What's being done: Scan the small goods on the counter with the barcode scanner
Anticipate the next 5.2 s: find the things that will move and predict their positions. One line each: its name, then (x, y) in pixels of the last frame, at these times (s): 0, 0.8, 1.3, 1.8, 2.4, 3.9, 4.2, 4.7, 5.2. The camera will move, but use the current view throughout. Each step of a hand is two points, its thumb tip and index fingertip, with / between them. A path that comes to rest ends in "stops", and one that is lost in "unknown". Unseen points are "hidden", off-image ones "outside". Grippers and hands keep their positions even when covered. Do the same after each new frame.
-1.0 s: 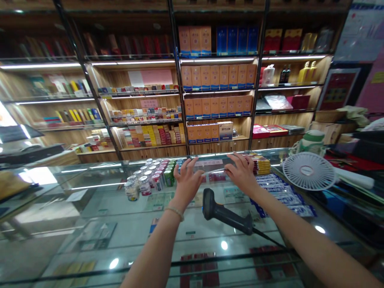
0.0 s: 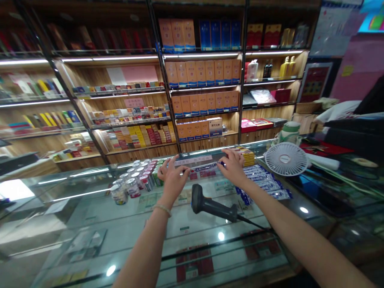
blue and white candy pack: (204, 167) (252, 168) (250, 170) (250, 168) (246, 171) stops
left hand: (188, 169)/(189, 171) (241, 168)/(236, 173) (245, 177)/(238, 180) (243, 178)/(238, 168) (237, 172)/(232, 158) (162, 175)/(160, 165) (161, 179)/(162, 167) (162, 179)/(164, 172) (166, 177)/(166, 175)
right hand: (218, 163)/(218, 165) (273, 164)/(275, 165) (274, 173)/(276, 173) (273, 174)/(272, 168) (265, 173)/(262, 160) (187, 169)/(183, 159) (175, 174)/(170, 165) (171, 177)/(167, 171) (171, 176)/(171, 172)

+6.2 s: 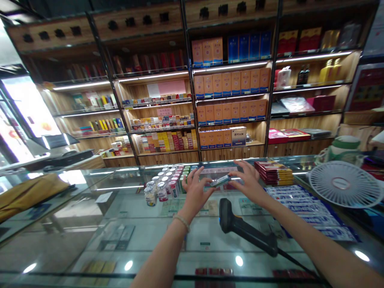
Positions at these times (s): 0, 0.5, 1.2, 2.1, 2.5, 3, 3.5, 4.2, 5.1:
black barcode scanner: (242, 227) (242, 227) (232, 222) (246, 215) (247, 210) (240, 208) (237, 214) (245, 222) (245, 222)
small teal mint tin: (220, 181) (224, 184) (222, 182) (220, 180) (219, 179) (220, 180) (221, 180) (217, 177) (243, 168)
left hand: (213, 188)/(211, 183) (215, 189)/(214, 184) (213, 187)/(212, 183) (211, 186)/(210, 181) (210, 185)/(209, 180) (211, 185)/(210, 181) (211, 186)/(210, 181) (212, 183)/(209, 179) (243, 177)/(239, 175)
right hand: (230, 180)/(228, 177) (235, 184)/(232, 179) (231, 228)/(237, 208) (237, 225)/(237, 207) (240, 221)/(239, 206) (241, 215)/(242, 203) (232, 226)/(239, 210) (231, 182)/(226, 172) (245, 163)/(247, 163)

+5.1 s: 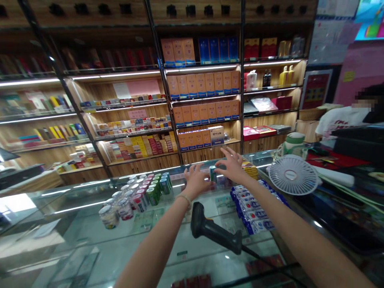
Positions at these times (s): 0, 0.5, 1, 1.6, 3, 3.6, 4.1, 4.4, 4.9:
small teal mint tin: (212, 174) (221, 172) (222, 175) (223, 175) (222, 167) (223, 171) stops
left hand: (214, 182)/(210, 181) (224, 181)/(219, 178) (224, 184)/(220, 175) (220, 176)/(220, 169) (219, 168)/(219, 161) (212, 167)/(212, 154) (183, 169)/(184, 158) (161, 175)/(163, 163) (157, 186)/(158, 180)
right hand: (214, 168)/(216, 168) (223, 168)/(225, 167) (224, 171)/(226, 169) (227, 169)/(226, 167) (221, 169)/(224, 162) (220, 166)/(221, 155) (208, 161)/(206, 152) (187, 171)/(185, 162) (168, 187)/(166, 181)

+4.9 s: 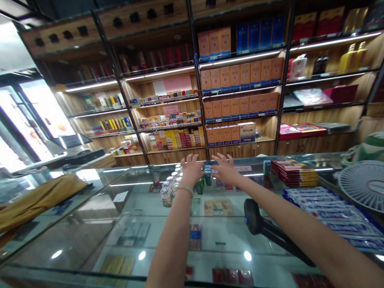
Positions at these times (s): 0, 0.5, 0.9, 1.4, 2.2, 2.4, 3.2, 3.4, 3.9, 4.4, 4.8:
black barcode scanner: (265, 228) (265, 228) (265, 228) (265, 228) (265, 228) (265, 228) (258, 219) (256, 216) (263, 200) (263, 193) (254, 194)
small teal mint tin: (208, 174) (208, 172) (214, 172) (241, 163) (256, 170) (253, 172) (241, 177) (236, 175) (227, 169) stops
left hand: (203, 173)/(204, 168) (204, 177)/(205, 174) (211, 179)/(211, 177) (237, 171)/(236, 162) (244, 174)/(243, 169) (242, 177)/(241, 173) (232, 182)/(231, 177) (228, 180)/(227, 176) (219, 175)/(218, 172) stops
right hand: (213, 175)/(210, 169) (211, 177)/(212, 173) (217, 179)/(218, 176) (250, 163)/(250, 161) (267, 172)/(264, 168) (265, 175)/(262, 170) (260, 242)/(256, 208) (261, 234)/(253, 209) (264, 215)/(252, 201) (263, 210)/(253, 199) (258, 209)/(252, 193)

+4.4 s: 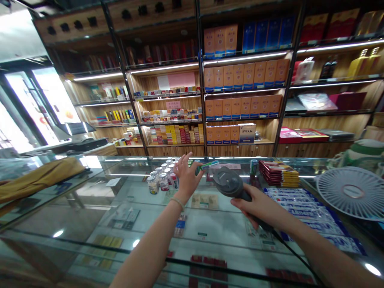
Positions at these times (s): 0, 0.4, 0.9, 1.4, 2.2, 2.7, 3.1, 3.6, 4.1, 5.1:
black barcode scanner: (237, 188) (232, 190) (225, 202) (223, 209) (231, 221) stops
small teal mint tin: (209, 164) (211, 165) (212, 166) (215, 167) (220, 168) (227, 170) (238, 167) (254, 160) (259, 167) (259, 169)
left hand: (203, 170)/(201, 167) (204, 170)/(202, 166) (204, 170)/(204, 167) (207, 172)/(206, 169) (213, 173)/(212, 169) (225, 179)/(222, 176) (234, 176)/(231, 171) (252, 170)/(248, 167) (254, 172)/(254, 162) (255, 168)/(255, 164)
right hand: (228, 201)/(225, 192) (229, 202)/(228, 187) (227, 215)/(228, 201) (219, 222)/(224, 203) (232, 177)/(229, 165) (235, 171)/(232, 166) (242, 163)/(242, 162) (258, 156)/(258, 154) (261, 167)/(262, 167) (263, 168)/(262, 165)

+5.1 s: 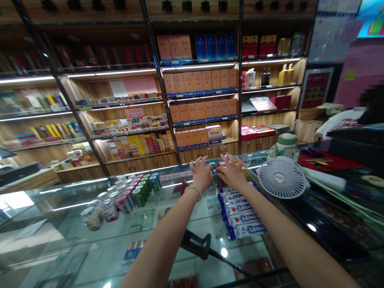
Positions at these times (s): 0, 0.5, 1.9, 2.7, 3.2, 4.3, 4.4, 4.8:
small teal mint tin: hidden hidden hidden hidden (146, 189) (150, 185) (150, 185) (154, 181)
left hand: (212, 175)/(212, 171) (211, 171)/(211, 167) (192, 171)/(189, 157) (152, 180)/(150, 168) (139, 180)/(139, 171) (147, 189)/(148, 186) (146, 189)/(148, 187) (152, 187)/(152, 185)
right hand: (219, 173)/(217, 171) (217, 171)/(216, 168) (204, 173)/(203, 162) (175, 184)/(174, 170) (159, 184)/(159, 172) (156, 187)/(156, 184) (155, 187)/(156, 185) (160, 185)/(161, 182)

